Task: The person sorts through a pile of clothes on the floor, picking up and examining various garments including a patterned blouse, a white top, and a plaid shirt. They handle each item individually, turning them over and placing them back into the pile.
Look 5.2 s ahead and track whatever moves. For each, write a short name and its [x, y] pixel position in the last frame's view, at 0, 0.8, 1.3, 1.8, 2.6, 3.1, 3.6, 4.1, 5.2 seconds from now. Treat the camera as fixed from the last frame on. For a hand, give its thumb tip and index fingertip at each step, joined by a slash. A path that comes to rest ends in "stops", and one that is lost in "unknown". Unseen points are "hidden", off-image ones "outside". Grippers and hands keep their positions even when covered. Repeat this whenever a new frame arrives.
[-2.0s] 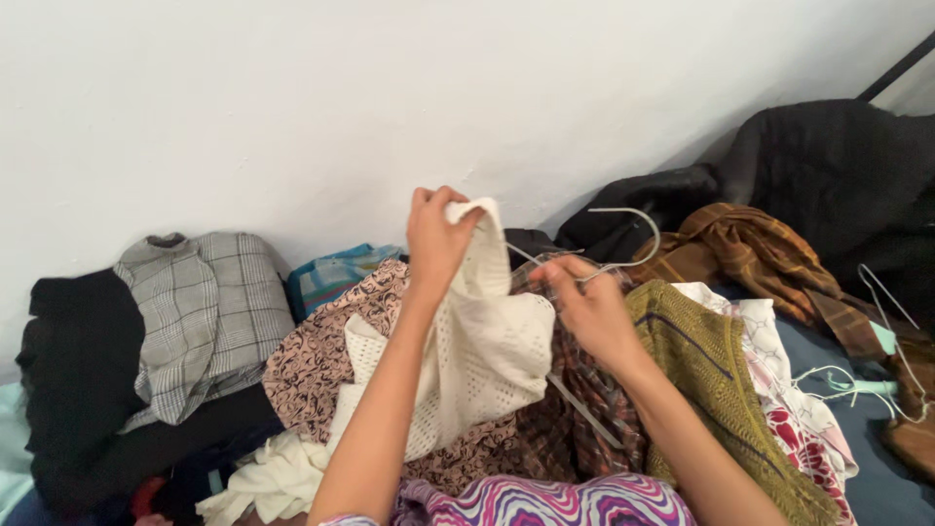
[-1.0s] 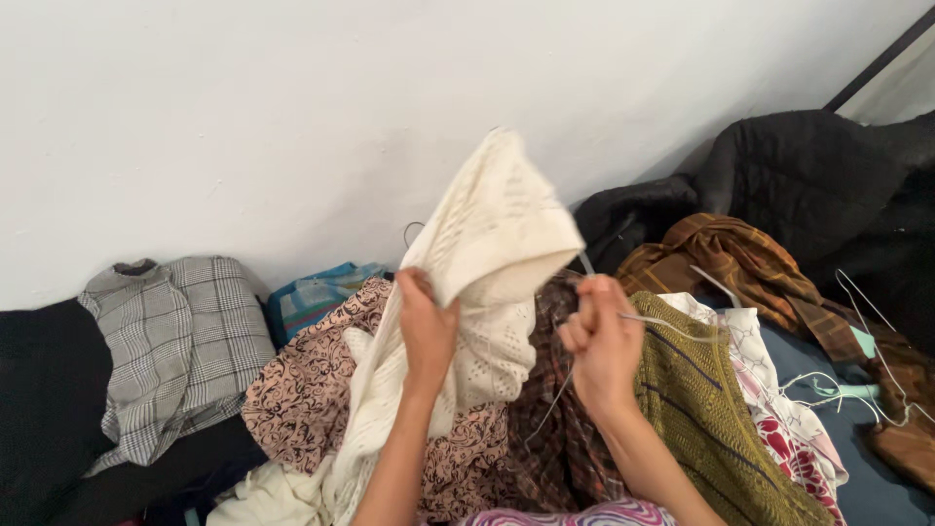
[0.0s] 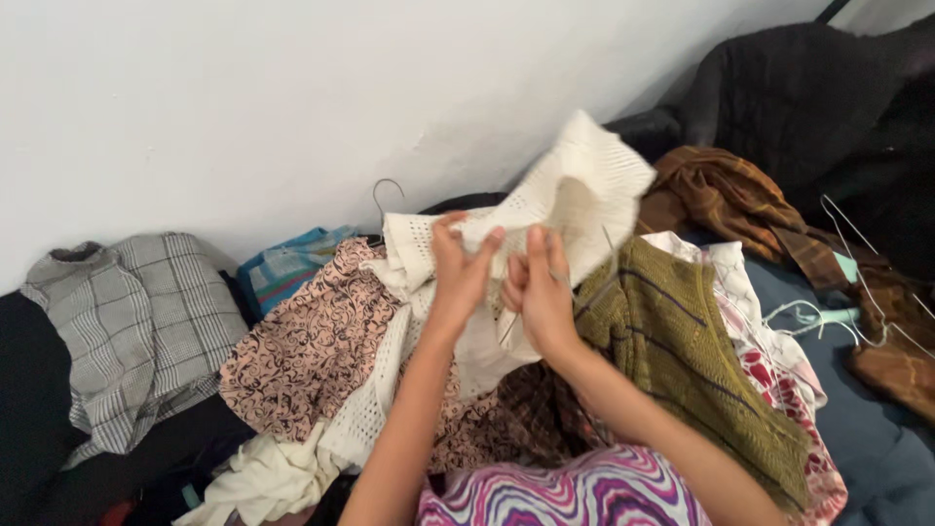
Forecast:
cream openwork knit cardigan: [504, 256] [419, 211] stops
grey wire hanger: [541, 300] [457, 266] [416, 250] [416, 250] [416, 250] [416, 250] hidden hidden hidden
olive striped knit vest: [679, 351] [679, 351] [677, 320] [706, 348] [701, 382] [669, 373] [577, 351] [484, 379] [472, 354]
white garment with red floral print: [760, 351] [760, 351] [774, 354] [796, 322] [787, 316] [746, 298] [678, 285] [579, 319] [577, 309]
left hand: [495, 224]/[461, 210] [402, 246]/[317, 239] [605, 312]/[581, 268] [595, 319]/[588, 287] [712, 302]/[705, 280] [609, 241]/[597, 257] [463, 226]/[463, 267] [399, 307]/[425, 309] [450, 388]/[428, 398]
right hand: [544, 221]/[535, 219] [634, 268]/[660, 251] [758, 315]/[745, 324] [783, 280]/[774, 287] [783, 341]/[825, 336] [808, 354]/[800, 346] [662, 248]/[673, 237] [468, 280]/[488, 258] [497, 255]/[511, 243]

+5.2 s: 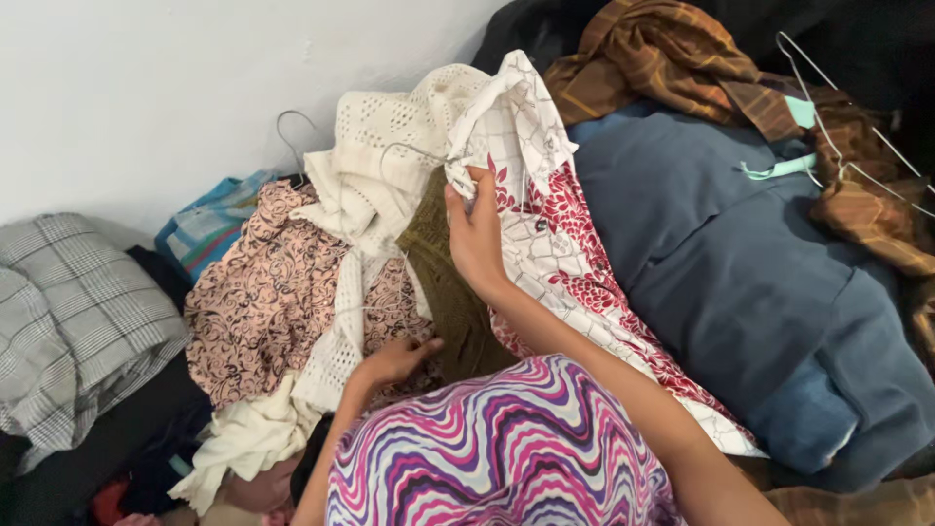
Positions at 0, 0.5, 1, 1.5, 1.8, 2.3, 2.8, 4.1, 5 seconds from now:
olive striped knit vest: [453, 300] [486, 318] stops
white garment with red floral print: [548, 234] [501, 162] stops
brown plaid cloth: [694, 66] [694, 66] [706, 70] [705, 79] [754, 45] [720, 55] stops
white wire hanger: [855, 139] [855, 139] [855, 139] outside outside stops
slate blue garment: [738, 263] [738, 263] [738, 263] [738, 263] [738, 263] [758, 255] [747, 276] [697, 388] [697, 388]
blue denim jacket: [806, 412] [806, 412] [806, 412] [806, 412] [806, 412] [806, 412] [674, 149] [608, 285] [641, 260]
blue and white plaid shirt: hidden hidden hidden hidden hidden hidden [842, 238] [721, 284] [735, 250]
white buttoned top: hidden hidden hidden hidden hidden hidden outside hidden [906, 323]
left hand: [436, 338]/[417, 352] [546, 283]/[510, 282] [656, 206]/[658, 170] [714, 155]/[718, 127] [735, 75]/[751, 15] [708, 116]/[717, 55] [670, 140]/[663, 149] [643, 161]/[624, 149] [655, 167]/[653, 148]
right hand: [450, 191]/[464, 175] [596, 194]/[612, 171] [907, 199]/outside [934, 177]/outside outside [897, 222]/[917, 231] [672, 231]/[689, 226] [816, 233]/[860, 238] [855, 190]/[863, 197]

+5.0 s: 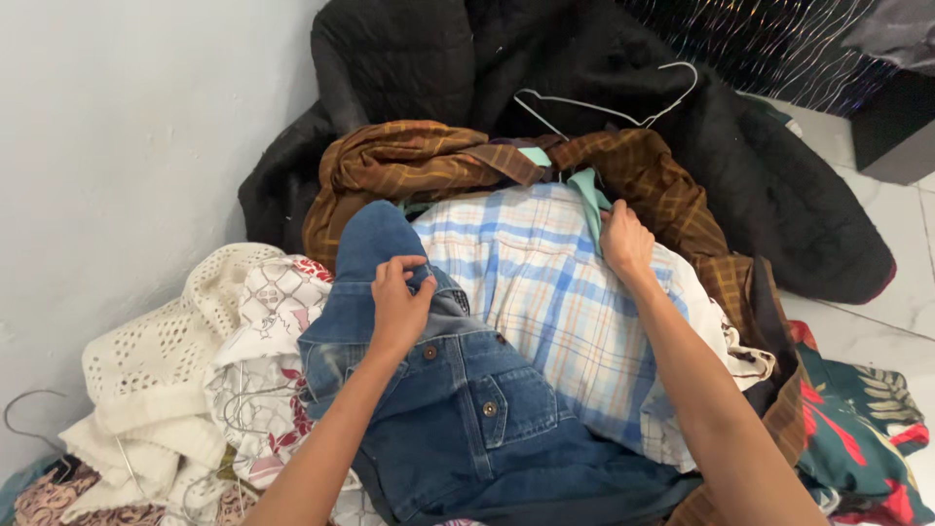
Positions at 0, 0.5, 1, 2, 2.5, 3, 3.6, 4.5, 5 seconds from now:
blue denim jacket: [453, 387] [444, 405] [295, 319] stops
blue and white plaid shirt: [555, 292] [555, 333] [311, 334] [315, 295] [315, 295] hidden hidden hidden hidden
white buttoned top: [694, 307] [684, 362] [450, 422] [443, 416] [443, 389] [446, 397] [323, 488] stops
tan ribbed top: hidden [628, 290] [628, 290] [557, 316] [563, 300] [546, 308] [453, 380] [452, 398] [450, 397]
black and white patterned blouse: hidden hidden [547, 222] [547, 222] [547, 222] [547, 222] [547, 222] [565, 312] [567, 302]
left hand: [431, 281]/[421, 264] [450, 278]/[429, 271] [325, 386]/[327, 374] [386, 376]/[313, 348] [467, 329]/[401, 265] [437, 218]/[380, 196] [154, 211]/[46, 192] [390, 260]/[349, 211] [386, 258]/[346, 208]
right hand: [605, 214]/[614, 216] [555, 287]/[556, 276] [336, 429]/[350, 420] [577, 243]/[584, 228] [599, 227]/[611, 222] [574, 259]/[576, 245] [365, 436]/[361, 382] [602, 243]/[613, 228] [596, 229]/[603, 224]

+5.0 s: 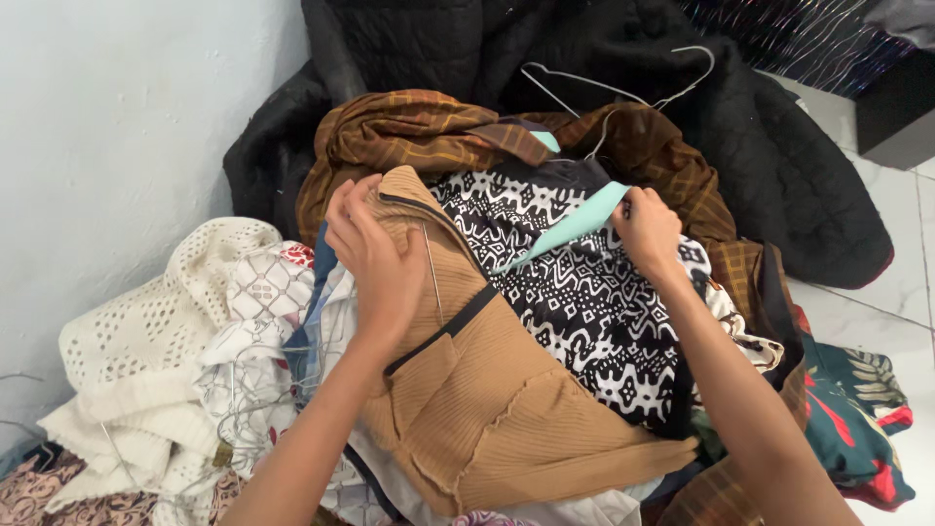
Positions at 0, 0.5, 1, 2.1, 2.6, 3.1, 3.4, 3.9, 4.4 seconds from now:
tan ribbed top: [475, 373] [340, 287] stops
black and white patterned blouse: [584, 278] [505, 352] [470, 381] [485, 385] [477, 411] [362, 269] stops
plain black top: hidden [605, 313] [605, 313] [582, 274] [569, 322] [499, 392] [499, 399] [486, 407] [487, 399]
grey and maroon zip jacket: hidden hidden hidden hidden [566, 300] [566, 300] [566, 300] [545, 264] [546, 263]
left hand: [413, 233]/[374, 181] [141, 168]/[123, 170] [261, 210]/[219, 188] [411, 230]/[408, 215] [408, 226]/[400, 210] [193, 179]/[184, 157] [392, 227]/[388, 211] [482, 274]/[475, 250] [475, 276]/[472, 253]
right hand: [617, 204]/[624, 199] [438, 375]/[437, 341] [471, 285]/[461, 286] [626, 195]/[645, 187] [523, 369]/[529, 338] [398, 467]/[411, 432] [370, 463]/[382, 423] [579, 216]/[584, 205] [605, 230]/[626, 213]

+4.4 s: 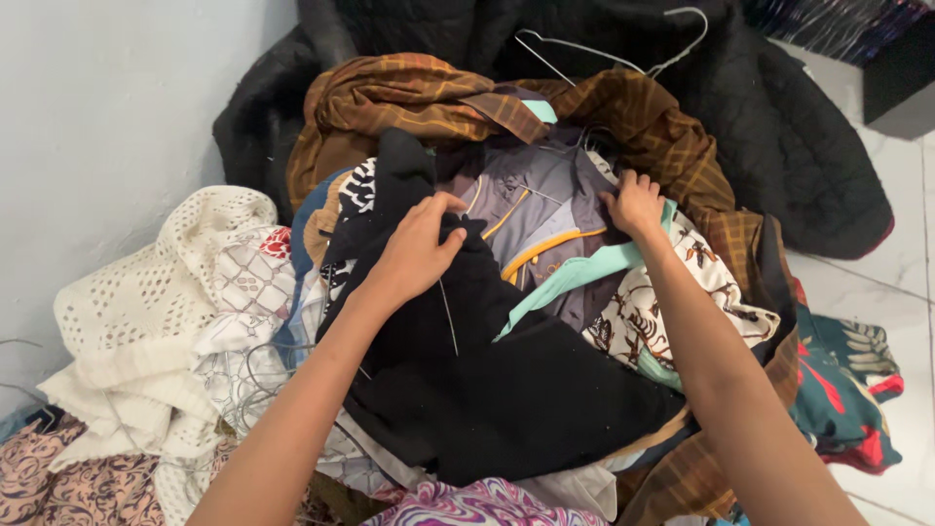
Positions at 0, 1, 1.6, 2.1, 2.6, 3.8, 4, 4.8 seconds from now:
plain black top: [475, 358] [409, 435] stops
grey and maroon zip jacket: [541, 226] [459, 279] [448, 338] [432, 295] [436, 313] [360, 218] stops
cream blouse with brown floral print: [687, 292] [687, 292] [573, 258] [578, 238] [577, 240] [391, 226] stops
black blouse on plastic hanger: hidden hidden hidden hidden hidden [523, 312] [512, 329] [525, 329]
brown batik shirt: hidden hidden hidden hidden hidden [662, 270] [662, 270] [596, 228]
left hand: [464, 234]/[461, 210] [61, 122]/[84, 114] [465, 221]/[448, 191] [497, 201]/[490, 177] [487, 236]/[466, 214] [450, 265]/[445, 235] [438, 266]/[427, 236] [491, 200]/[477, 199]
right hand: [602, 193]/[625, 176] [434, 370]/[453, 322] [567, 189]/[568, 189] [639, 188]/[646, 187] [655, 197]/[666, 200] [435, 406]/[434, 365] [553, 279]/[550, 265] [647, 157]/[662, 157]

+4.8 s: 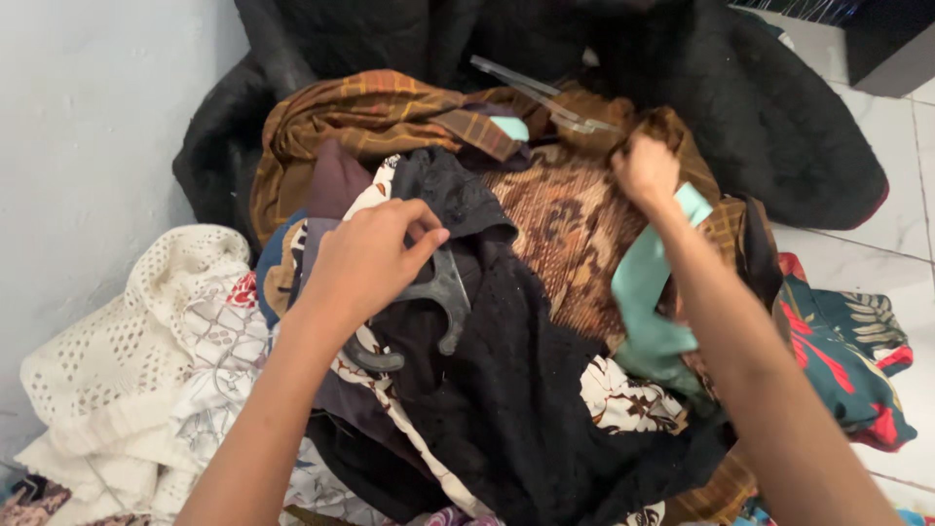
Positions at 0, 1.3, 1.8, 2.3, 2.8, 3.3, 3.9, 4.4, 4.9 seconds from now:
brown plaid cloth: [394, 114] [387, 111] [404, 96] stops
white wire hanger: [544, 99] [544, 138] [564, 88] [696, 191] [850, 312] stops
black blouse on plastic hanger: [497, 358] [471, 435] stops
brown batik shirt: [570, 234] [521, 339] [533, 312] [527, 314] [543, 323] [543, 325] [628, 391] stops
mint green garment with ties: [650, 292] [650, 292] [650, 292] [650, 292] [650, 292] [602, 259] [610, 258] [641, 332] [601, 340]
dark purple garment: hidden [708, 284] [708, 284] [708, 284] [708, 284] [708, 284] [708, 284] [708, 284] [571, 254]
left hand: [442, 237]/[429, 236] [468, 270]/[468, 245] [516, 235]/[512, 201] [537, 236]/[540, 193] [520, 270]/[511, 228] [525, 266]/[510, 226] [525, 166]/[505, 135] [573, 207]/[534, 133] [509, 208]/[488, 152]
right hand: [614, 158]/[629, 156] [573, 208]/[583, 168] [611, 111]/[623, 102] [817, 154]/[858, 165] [608, 180]/[653, 146] [605, 198]/[623, 196] [574, 250]/[591, 265] [516, 321]/[541, 320] [620, 302]/[629, 292]

